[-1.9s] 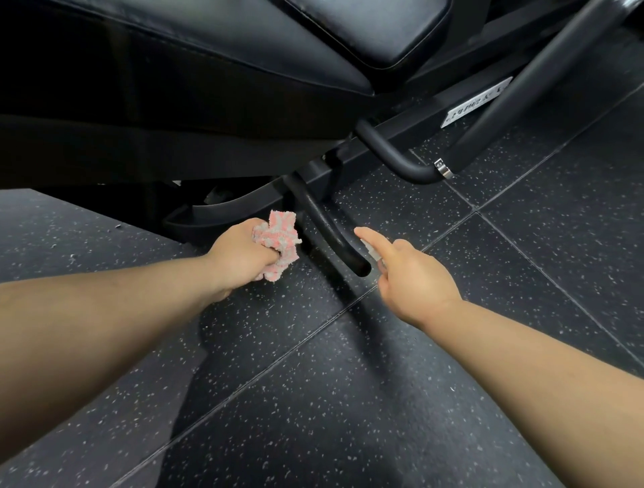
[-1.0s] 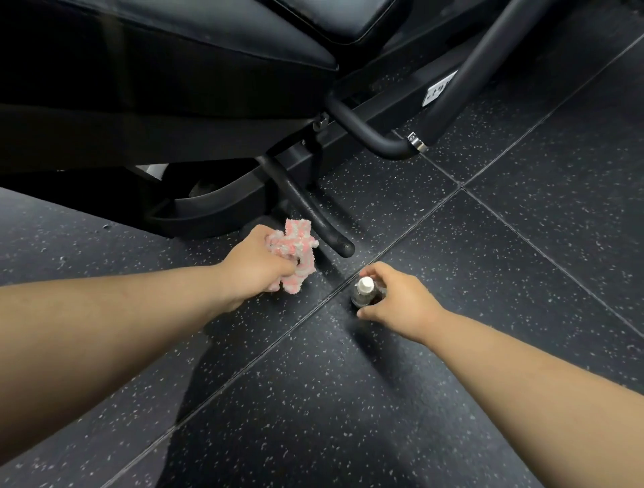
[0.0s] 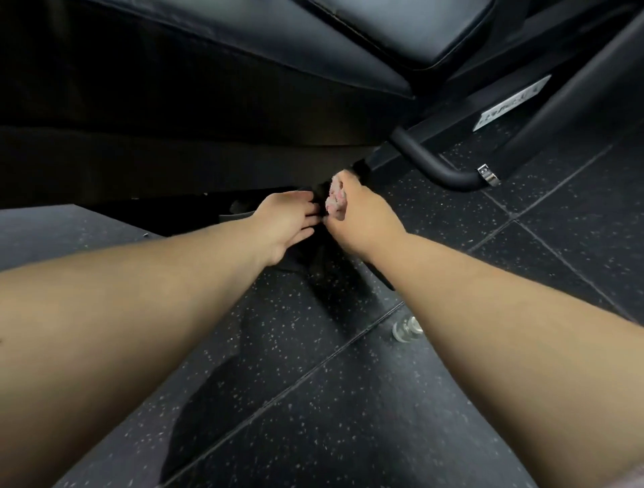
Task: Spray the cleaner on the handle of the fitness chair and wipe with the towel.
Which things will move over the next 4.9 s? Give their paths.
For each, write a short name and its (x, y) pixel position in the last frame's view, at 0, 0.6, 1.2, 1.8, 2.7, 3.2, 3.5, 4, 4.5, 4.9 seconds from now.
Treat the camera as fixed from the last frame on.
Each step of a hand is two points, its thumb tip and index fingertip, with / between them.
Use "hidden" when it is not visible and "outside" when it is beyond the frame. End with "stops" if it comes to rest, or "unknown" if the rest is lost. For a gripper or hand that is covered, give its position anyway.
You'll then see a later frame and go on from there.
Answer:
pink and white striped towel: (336, 201) (375, 217) (375, 236) (379, 230) (372, 241) (356, 229) (384, 254) (376, 244) (289, 234) (345, 219)
left hand: (309, 207)/(313, 196) (310, 216)/(320, 206) (314, 209)/(321, 209) (318, 214)/(322, 208) (315, 210)/(323, 211) (314, 219)/(325, 205) (338, 222)/(352, 216) (355, 246)/(359, 241) (300, 239)/(298, 221) (333, 186)/(335, 194)
right hand: (331, 213)/(337, 186) (391, 229)/(362, 222) (386, 232)/(371, 240) (394, 234)/(377, 239) (378, 250)/(383, 260) (362, 229)/(351, 227) (385, 248)/(360, 245) (374, 236)/(361, 234) (369, 247)/(362, 228) (375, 268)/(380, 265)

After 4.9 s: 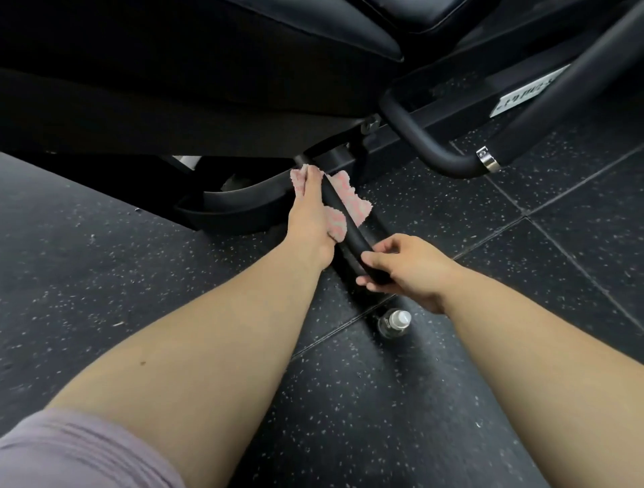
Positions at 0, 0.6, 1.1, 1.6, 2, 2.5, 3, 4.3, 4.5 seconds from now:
pink and white striped towel: (337, 204) (376, 285) (398, 288) (356, 236) (358, 241) (348, 215) (405, 182) (362, 211) (368, 201)
small clear spray bottle: (393, 324) (393, 324) (393, 324) (393, 324) (393, 324) (450, 269) (643, 108) (431, 83) (452, 95)
left hand: (324, 167)/(329, 177) (374, 253)/(369, 243) (371, 292)/(405, 274) (365, 258)/(385, 258) (375, 217)/(360, 233) (347, 213)/(363, 198) (421, 165)/(422, 140) (360, 189)/(358, 181) (367, 176)/(362, 168)
right hand: (362, 258)/(369, 255) (398, 235)/(390, 264) (414, 230)/(398, 252) (407, 225)/(389, 251) (412, 378)/(394, 310) (411, 233)/(409, 235) (588, 134)/(550, 19) (438, 112)/(406, 69) (457, 129)/(418, 74)

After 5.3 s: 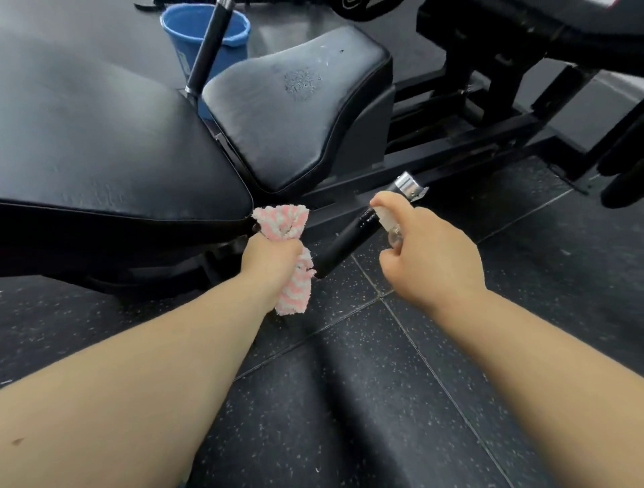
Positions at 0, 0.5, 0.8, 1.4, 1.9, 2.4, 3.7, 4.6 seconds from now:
pink and white striped towel: (290, 257) (296, 259) (280, 303) (293, 316) (350, 249) (416, 200) (367, 209) (302, 278)
small clear spray bottle: (391, 230) (419, 240) (354, 331) (312, 378) stops
left hand: (295, 250)/(295, 244) (301, 265)/(307, 267) (289, 274)/(288, 307) (292, 301)/(297, 299) (342, 238)/(354, 234) (327, 234)/(338, 235) (294, 222)/(321, 236) (277, 222)/(302, 236)
right hand: (391, 244)/(371, 196) (404, 258)/(411, 190) (350, 346)/(354, 337) (311, 390)/(309, 362) (380, 250)/(357, 256) (415, 204)/(422, 180) (360, 224)/(362, 203) (300, 269)/(308, 268)

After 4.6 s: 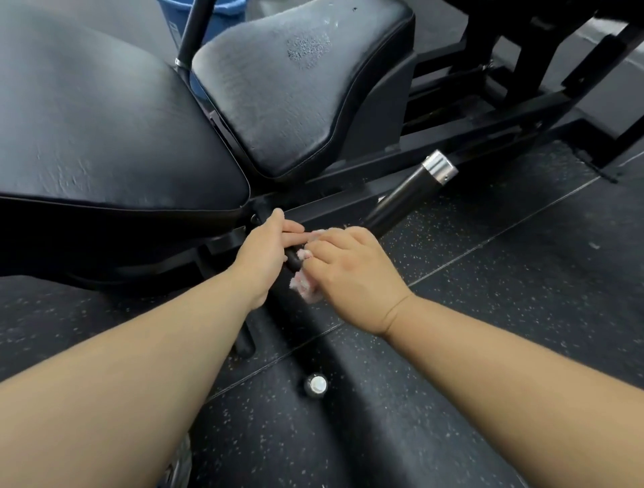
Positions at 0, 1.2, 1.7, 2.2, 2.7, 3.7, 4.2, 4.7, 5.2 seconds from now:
pink and white striped towel: (307, 279) (387, 261) (464, 161) (408, 149) (450, 181) (452, 196) (365, 262) (345, 289) (331, 288)
left hand: (278, 212)/(307, 229) (296, 236)/(315, 257) (350, 212)/(362, 233) (345, 217)/(359, 239) (343, 225)/(362, 231) (331, 212)/(341, 208) (318, 197)/(333, 210) (323, 203)/(339, 210) (341, 204)/(357, 207)
right hand: (305, 268)/(314, 266) (400, 265)/(383, 251) (459, 172)/(444, 179) (409, 149)/(423, 164) (443, 164)/(426, 182) (457, 170)/(424, 184) (351, 270)/(344, 259) (346, 279)/(339, 269) (327, 288)/(325, 292)

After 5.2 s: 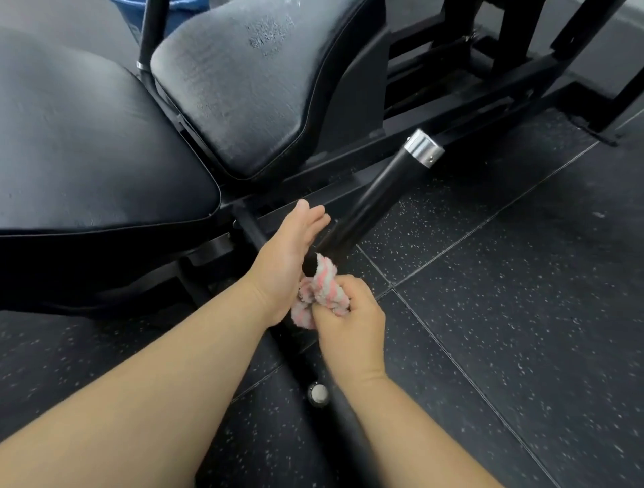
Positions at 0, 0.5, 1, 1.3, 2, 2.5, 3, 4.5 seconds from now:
pink and white striped towel: (320, 292) (334, 266) (365, 194) (387, 182) (416, 161) (319, 266) (314, 304) (301, 322)
left hand: (320, 199)/(340, 201) (318, 237)/(354, 223) (355, 180)/(369, 179) (407, 134)/(406, 162) (438, 80)/(433, 146) (331, 247)/(338, 266) (315, 244)/(306, 266) (310, 317)/(307, 288)
right hand: (317, 292)/(314, 297) (389, 239)/(353, 244) (411, 215)/(383, 220) (383, 223)/(362, 224) (384, 263)/(366, 255) (376, 272)/(359, 264) (335, 264)/(301, 287) (310, 301)/(269, 307)

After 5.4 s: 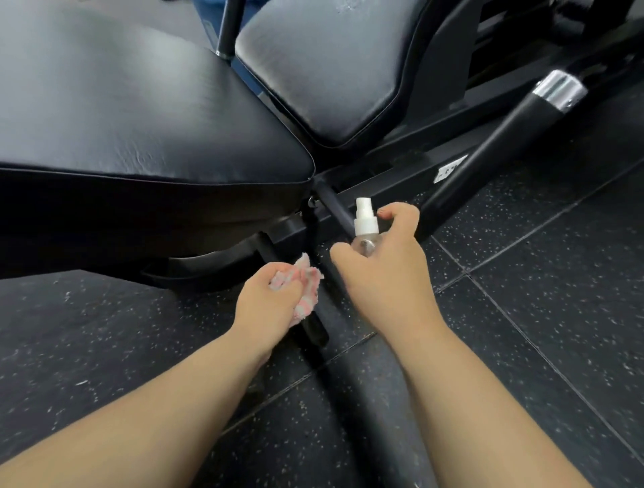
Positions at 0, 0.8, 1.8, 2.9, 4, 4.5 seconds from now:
pink and white striped towel: (300, 288) (312, 261) (312, 271) (362, 206) (368, 246) (360, 230)
small clear spray bottle: (367, 239) hidden (359, 315) (374, 368) stops
left hand: (305, 264)/(306, 286) (314, 231)/(322, 255) (313, 247)/(316, 257) (355, 217)/(372, 214) (334, 208)/(380, 218) (334, 195)/(355, 207)
right hand: (340, 241)/(368, 214) (361, 223)/(345, 180) (347, 316)/(353, 309) (413, 212)/(418, 204) (410, 217)/(417, 203) (408, 217)/(411, 205)

